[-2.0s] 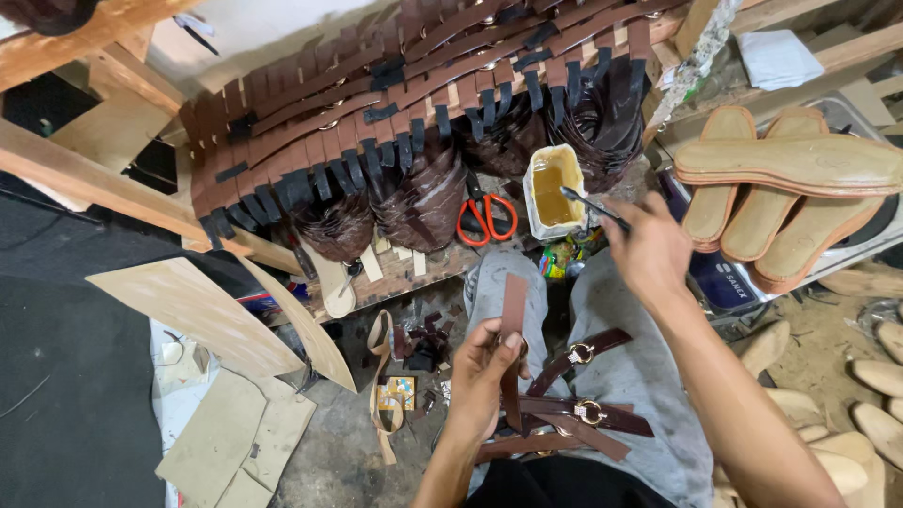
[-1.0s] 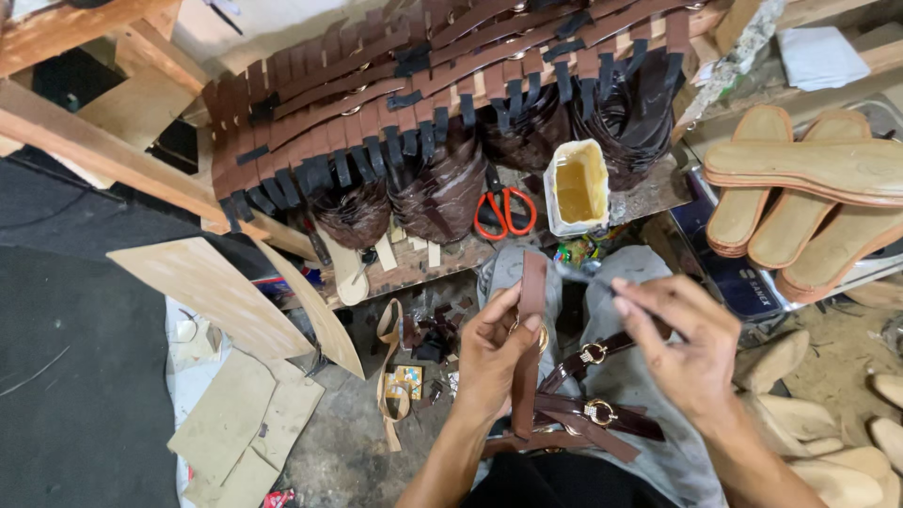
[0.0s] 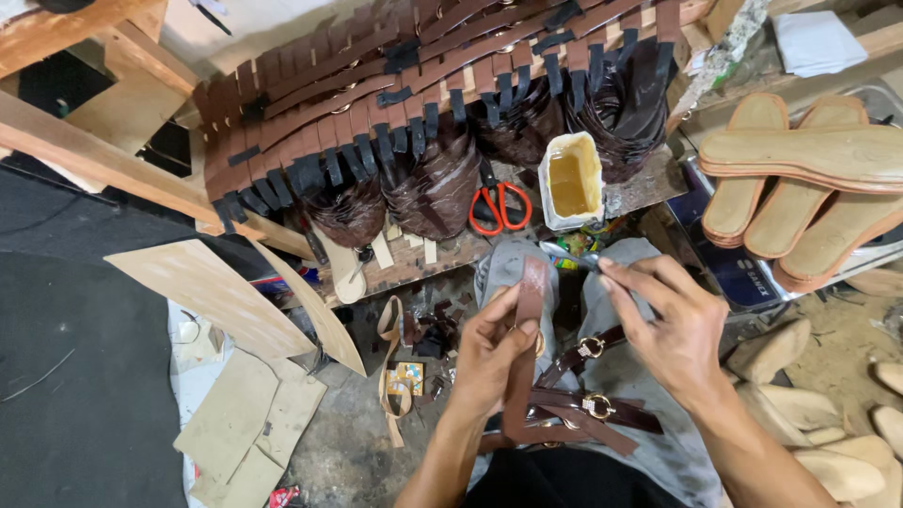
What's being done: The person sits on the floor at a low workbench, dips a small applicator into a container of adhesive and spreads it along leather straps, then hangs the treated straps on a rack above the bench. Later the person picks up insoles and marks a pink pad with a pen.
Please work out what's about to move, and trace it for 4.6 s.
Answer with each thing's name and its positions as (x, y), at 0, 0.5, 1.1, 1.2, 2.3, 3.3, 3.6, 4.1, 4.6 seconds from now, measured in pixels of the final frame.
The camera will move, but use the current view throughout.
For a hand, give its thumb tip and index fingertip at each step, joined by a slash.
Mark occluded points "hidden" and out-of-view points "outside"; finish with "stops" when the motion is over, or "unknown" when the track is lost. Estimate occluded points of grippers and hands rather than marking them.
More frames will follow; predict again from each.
small dark glue brush: (587, 262) (586, 263) (598, 322) (595, 315) (585, 299) (573, 311) (577, 301) (587, 295) (609, 316)
brown leather strap with gold ring: (525, 336) (529, 334) (506, 316) (509, 312) (424, 314) (433, 311) (428, 314) (437, 305) (570, 332)
left hand: (536, 326)/(533, 282) (540, 328)/(537, 286) (559, 348)/(562, 312) (543, 312)/(545, 305) (475, 291)/(484, 294) (480, 293)/(486, 291) (477, 292)/(485, 292) (473, 291)/(486, 288) (596, 377)/(586, 354)
right hand: (610, 286)/(612, 263) (607, 283)/(610, 269) (576, 346)/(576, 332) (572, 326)/(572, 313) (604, 309)/(607, 286) (587, 320)/(586, 297) (593, 313)/(592, 292) (587, 304)/(589, 286) (590, 336)/(589, 333)

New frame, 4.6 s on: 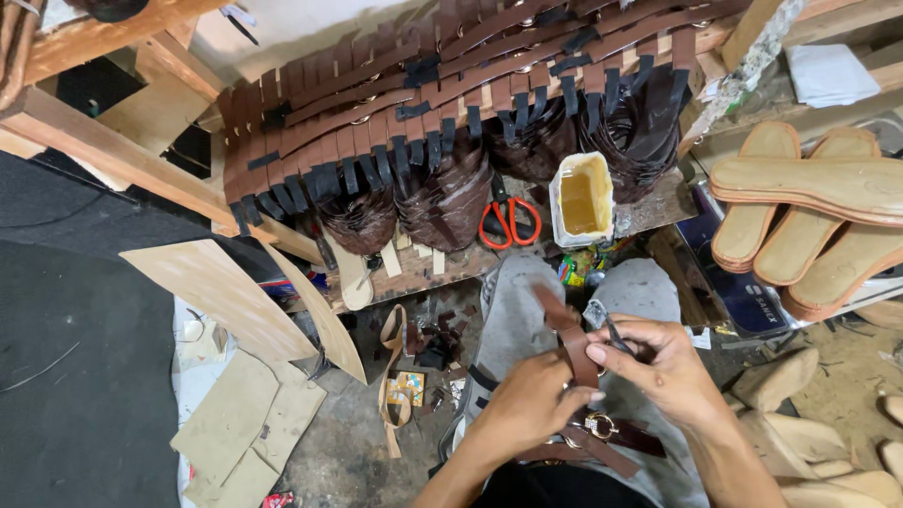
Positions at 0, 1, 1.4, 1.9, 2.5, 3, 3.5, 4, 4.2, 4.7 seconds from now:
small dark glue brush: (615, 336) (659, 280) (666, 279) (665, 281) (673, 286) (680, 285) (618, 217) (600, 202) (629, 244) (600, 298)
brown leather strap with gold ring: (576, 350) (290, 115) (300, 111) (297, 114) (301, 119) (305, 126) stops
brown leather strap with gold ring: (590, 367) (590, 367) (590, 367) (590, 367) (590, 367) (594, 370) (496, 337) (475, 348) (490, 337) (529, 347)
left hand: (600, 397)/(590, 373) (284, 129)/(286, 126) (299, 94)/(297, 92) (294, 99)/(288, 99) (498, 286)/(502, 272) (596, 387)/(590, 353) (497, 335)/(494, 300) (473, 341)/(474, 320) (492, 333)/(492, 312) (541, 344)/(537, 294)
right hand: (595, 355)/(594, 352) (646, 291)/(640, 280) (651, 288)/(641, 276) (650, 289)/(639, 278) (658, 293)/(643, 283) (659, 296)/(647, 285) (623, 231)/(621, 217) (607, 220)/(610, 218) (633, 255)/(636, 245) (623, 322)/(626, 301)

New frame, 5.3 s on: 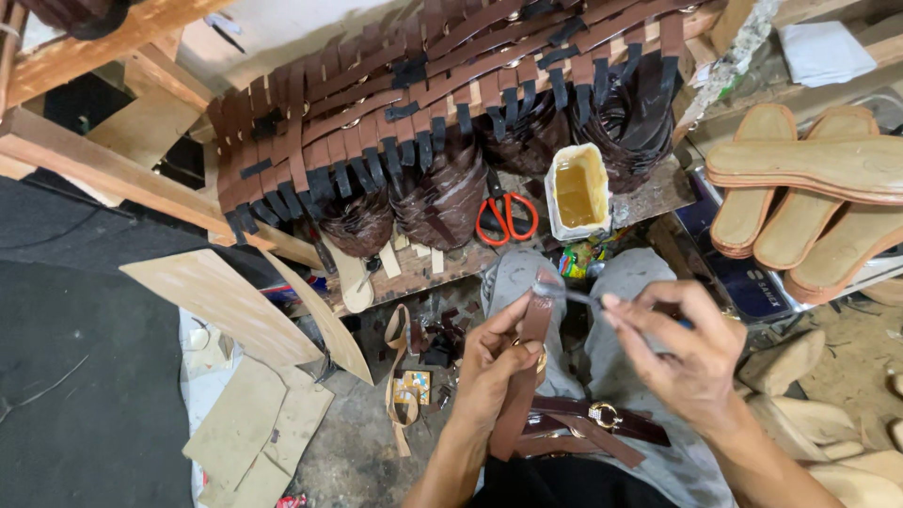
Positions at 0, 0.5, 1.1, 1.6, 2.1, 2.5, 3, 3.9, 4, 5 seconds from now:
small dark glue brush: (584, 299) (595, 301) (583, 299) (601, 309) (614, 323) (602, 297) (612, 303) (571, 307) (588, 309) (571, 314)
brown leather strap with gold ring: (526, 360) (528, 346) (529, 349) (491, 308) (536, 325) (449, 305) (440, 309) (452, 307) (441, 310) (453, 313)
left hand: (534, 353)/(535, 293) (539, 340)/(537, 289) (537, 336)/(537, 280) (483, 301)/(471, 281) (574, 347)/(576, 330) (515, 305)/(516, 298) (500, 302)/(502, 297) (500, 302)/(500, 297) (494, 302)/(495, 297) (500, 309)/(495, 300)
right hand: (614, 310)/(612, 290) (610, 313)/(614, 294) (608, 309)/(614, 290) (604, 326)/(588, 295) (589, 336)/(589, 324) (624, 315)/(626, 289) (623, 321)/(623, 299) (598, 329)/(594, 307) (613, 329)/(612, 309) (596, 336)/(593, 316)

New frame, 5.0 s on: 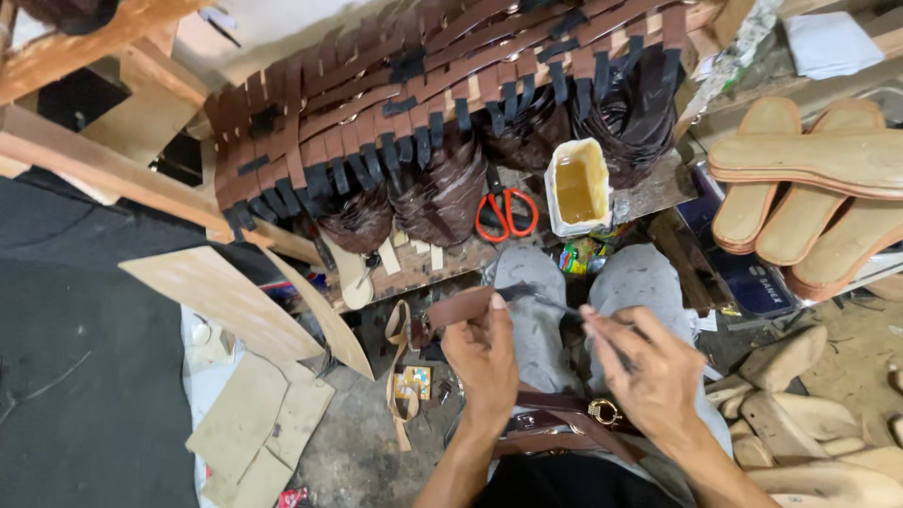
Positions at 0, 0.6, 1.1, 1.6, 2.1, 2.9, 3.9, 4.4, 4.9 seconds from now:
small dark glue brush: (570, 310) (629, 280) (617, 281) (620, 283) (622, 283) (622, 285) (688, 270) (612, 190) (605, 184)
brown leather strap with gold ring: (449, 310) (352, 266) (286, 57) (324, 110) (322, 94) (307, 118) stops
brown leather strap with gold ring: (604, 412) (604, 412) (604, 412) (604, 412) (604, 412) (604, 412) (571, 354) (527, 353) (504, 352)
left hand: (499, 305)/(493, 296) (396, 275)/(391, 265) (309, 98)/(305, 68) (311, 160)/(299, 181) (330, 118)/(303, 111) (378, 156)/(377, 155) (581, 375)/(582, 335) (529, 337)/(539, 325) (507, 345)/(504, 328)
right hand: (595, 332)/(592, 312) (635, 290)/(638, 272) (620, 290)/(624, 275) (620, 291)/(625, 274) (623, 292)/(627, 276) (626, 293)/(630, 277) (679, 292)/(649, 274) (622, 215)/(623, 192) (617, 203)/(619, 199)

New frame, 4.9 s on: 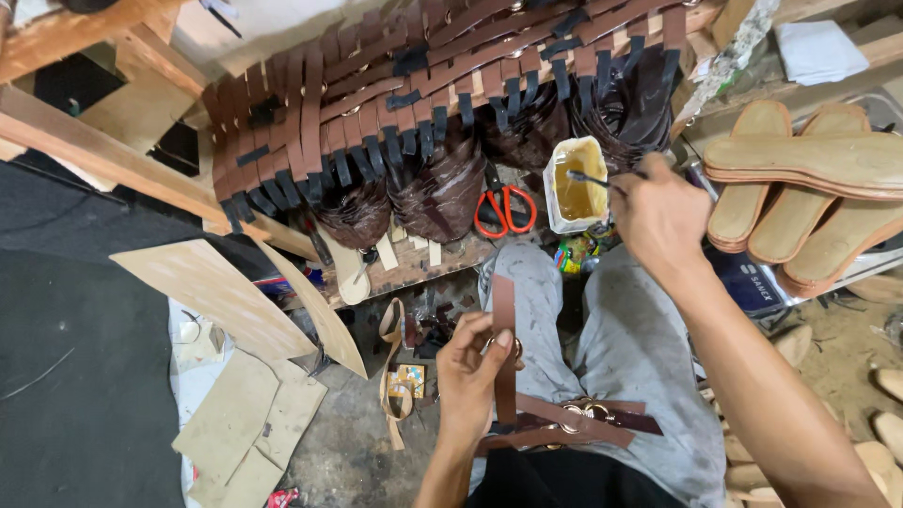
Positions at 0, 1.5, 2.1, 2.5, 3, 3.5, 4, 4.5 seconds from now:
small dark glue brush: (602, 183) (590, 290) (580, 306) (608, 281) (573, 332) (610, 192) (610, 222) (558, 302)
brown leather strap with gold ring: (504, 347) (530, 345) (529, 342) (517, 326) (497, 309) (472, 311) (436, 314) (440, 308)
left hand: (506, 341)/(503, 324) (542, 333)/(537, 283) (537, 323)/(536, 295) (512, 307)/(500, 284) (553, 333)/(548, 319) (506, 314)/(509, 307) (454, 313)/(461, 306) (478, 306)/(478, 293)
right hand: (614, 202)/(616, 198) (612, 299)/(617, 282) (606, 315)/(613, 300) (606, 291)/(607, 268) (566, 349)/(569, 335) (630, 201)/(633, 196) (623, 233)/(628, 224) (586, 322)/(586, 303)

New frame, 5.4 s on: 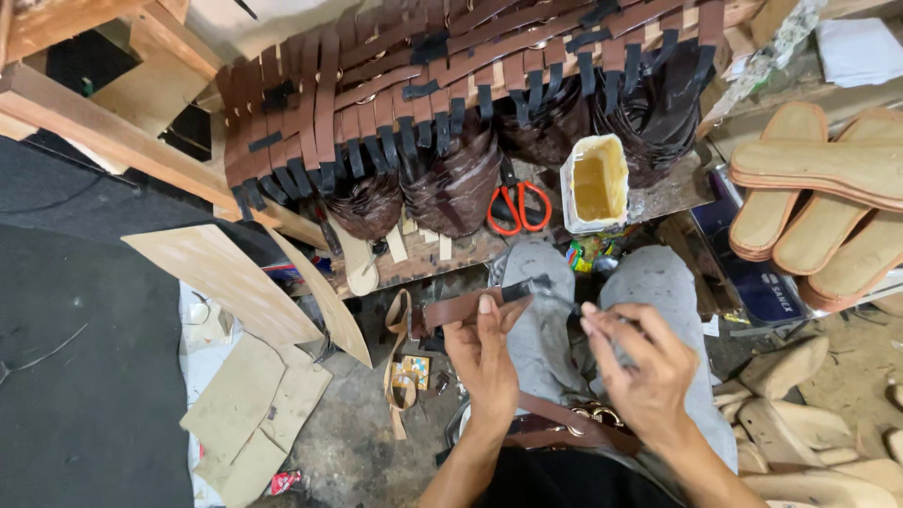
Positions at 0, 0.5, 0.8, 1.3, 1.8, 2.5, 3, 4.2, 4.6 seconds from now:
small dark glue brush: (573, 308) (592, 305) (625, 289) (639, 273) (635, 277) (641, 287) (648, 255) (661, 247) (625, 311)
brown leather strap with gold ring: (446, 310) (441, 307) (440, 306) (256, 154) (357, 68) (358, 84) stops
brown leather strap with gold ring: (571, 419) (571, 419) (571, 419) (571, 419) (571, 419) (574, 429) (581, 409) (539, 324) (540, 322)
left hand: (482, 309)/(485, 298) (476, 305)/(478, 296) (477, 300)/(477, 292) (288, 177)/(268, 129) (350, 102)/(346, 84) (587, 425)/(595, 384) (589, 413)/(590, 401) (546, 328)/(544, 302) (555, 316)/(557, 296)
right hand: (595, 323)/(600, 311) (608, 321)/(614, 305) (622, 291)/(626, 276) (642, 281)/(648, 272) (634, 282)/(639, 269) (640, 290)/(643, 278) (650, 267)/(655, 253) (671, 260)/(679, 246) (641, 325)/(647, 307)

